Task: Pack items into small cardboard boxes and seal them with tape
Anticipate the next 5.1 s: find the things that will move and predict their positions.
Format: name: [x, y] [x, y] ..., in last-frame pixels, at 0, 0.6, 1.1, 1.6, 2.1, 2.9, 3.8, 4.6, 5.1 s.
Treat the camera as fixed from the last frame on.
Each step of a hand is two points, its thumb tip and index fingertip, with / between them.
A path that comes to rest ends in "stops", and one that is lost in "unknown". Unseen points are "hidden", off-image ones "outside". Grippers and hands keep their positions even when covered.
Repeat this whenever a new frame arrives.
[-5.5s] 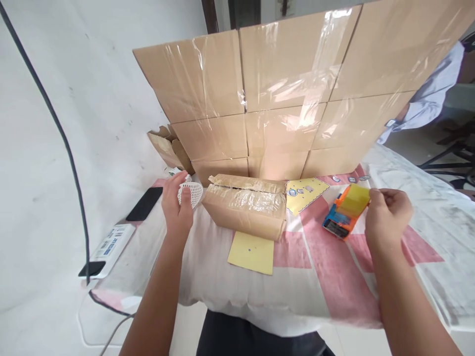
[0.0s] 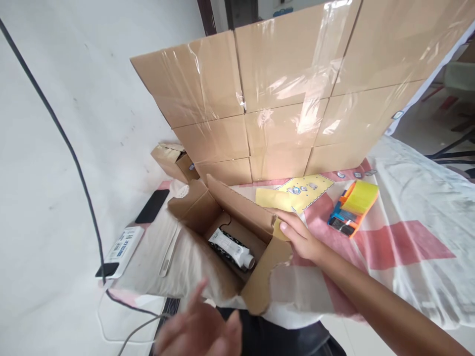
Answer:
small brown cardboard box with taped flaps: [226, 242] [221, 227] [219, 241] [219, 236] [227, 236] [232, 224] [220, 224] stops
orange and blue tape dispenser with yellow roll: [354, 208] [354, 208] [354, 208] [354, 208] [354, 208] [343, 203] [335, 209] [334, 214] [341, 214]
right hand: [279, 223]/[265, 224] [256, 235]/[252, 216] [261, 220]/[253, 201] [267, 219]/[265, 192] [256, 230]/[248, 227] [340, 193]/[351, 208] [336, 199]/[327, 195] [340, 214]/[319, 215] unknown

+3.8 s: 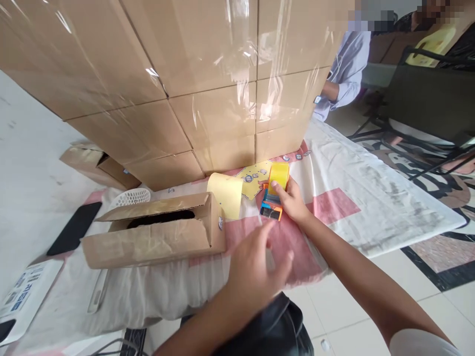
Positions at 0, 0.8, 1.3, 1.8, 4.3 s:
orange and blue tape dispenser with yellow roll: [275, 190] [274, 195] [281, 194] [287, 192] hidden
left hand: [282, 248]/[272, 220] [278, 215]/[281, 220] [281, 220]/[283, 221] [282, 231]/[282, 242] [278, 225]/[280, 225]
right hand: [273, 181]/[269, 178] [274, 194]/[262, 198] unknown

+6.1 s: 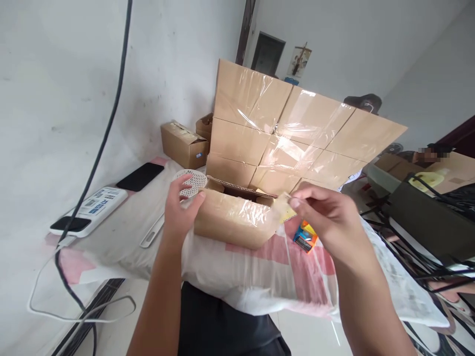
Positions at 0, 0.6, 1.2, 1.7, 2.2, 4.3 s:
small brown cardboard box with taped flaps: [236, 214] [234, 216] [232, 219] [231, 217] [234, 219] [358, 222]
plain yellow paper sheet: [271, 204] [271, 204] [271, 204] [271, 204] [271, 204] [249, 223]
strip of clear tape: [282, 208] [212, 192] [211, 194] [211, 194] [218, 195] hidden
left hand: [203, 192]/[195, 177] [200, 180]/[211, 189] [205, 189]/[208, 173] [203, 194]/[211, 187] [212, 218]/[217, 208] [234, 246]/[240, 238]
right hand: [291, 197]/[294, 207] [214, 185]/[220, 187] [213, 188]/[219, 190] [211, 186]/[225, 172] [211, 183]/[222, 188] [346, 238]/[382, 239]

